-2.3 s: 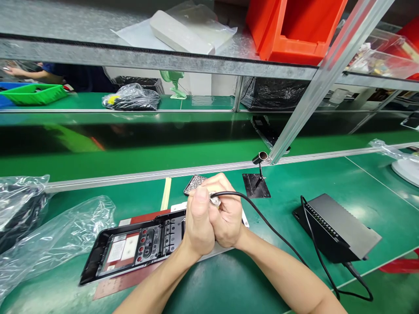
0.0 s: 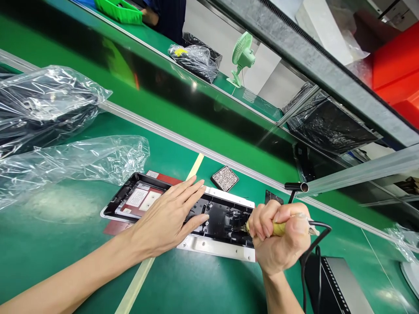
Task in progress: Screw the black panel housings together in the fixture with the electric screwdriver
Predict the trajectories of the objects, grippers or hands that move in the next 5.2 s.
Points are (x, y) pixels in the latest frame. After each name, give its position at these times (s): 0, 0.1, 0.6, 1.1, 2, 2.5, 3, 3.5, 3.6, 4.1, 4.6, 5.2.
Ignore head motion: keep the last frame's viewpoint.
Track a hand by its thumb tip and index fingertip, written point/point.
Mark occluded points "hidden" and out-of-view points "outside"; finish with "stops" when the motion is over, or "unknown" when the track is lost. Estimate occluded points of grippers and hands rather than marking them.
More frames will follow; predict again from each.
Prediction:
left hand: (205, 218)/(208, 188) (204, 219)/(208, 188) (198, 215)/(210, 188) (195, 214)/(210, 189) (198, 215)/(211, 189) unknown
right hand: (294, 211)/(281, 223) (294, 211)/(280, 223) (293, 213)/(280, 224) (293, 213)/(279, 224) (291, 219)/(276, 229) (289, 217)/(274, 228) (289, 218)/(274, 229) (288, 219)/(273, 230) (287, 218)/(273, 229) (288, 217)/(273, 228) (291, 224)/(276, 235) (299, 217)/(288, 229)

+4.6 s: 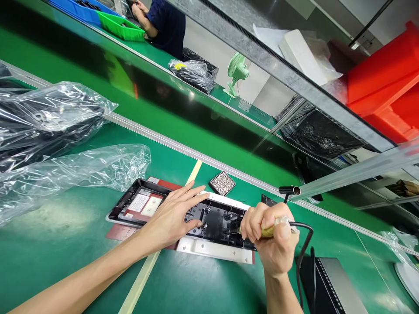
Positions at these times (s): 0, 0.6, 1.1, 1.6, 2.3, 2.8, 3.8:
corded electric screwdriver with yellow handle: (266, 230) (269, 226) (269, 228) (266, 230) (262, 231) (276, 222) (270, 212)
right hand: (279, 219)/(267, 230) (285, 213)/(276, 223) (305, 217)/(284, 239) (290, 208)/(279, 245) (281, 215)/(274, 251) (323, 202)/(297, 230) (306, 192)/(283, 215)

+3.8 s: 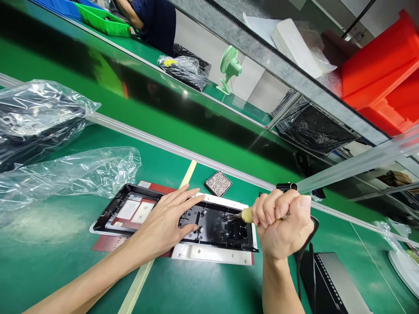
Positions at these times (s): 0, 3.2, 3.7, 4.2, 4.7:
corded electric screwdriver with yellow handle: (267, 214) (277, 200) stops
right hand: (304, 192)/(281, 217) (281, 181)/(260, 174) (281, 181)/(259, 176) (278, 182)/(257, 183) (273, 180)/(256, 183)

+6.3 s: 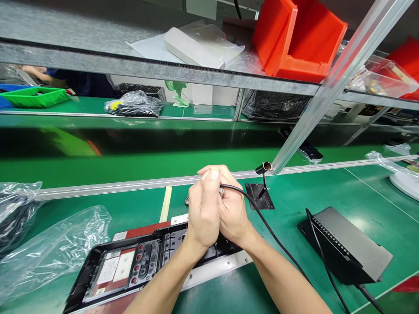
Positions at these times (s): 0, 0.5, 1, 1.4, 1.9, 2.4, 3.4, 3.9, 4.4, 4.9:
left hand: (214, 171)/(224, 195) (213, 171)/(227, 193) (213, 171)/(224, 197) (211, 171)/(228, 191) (209, 170)/(224, 198) (209, 171)/(218, 198) (208, 172)/(216, 201) (210, 173)/(215, 198) stops

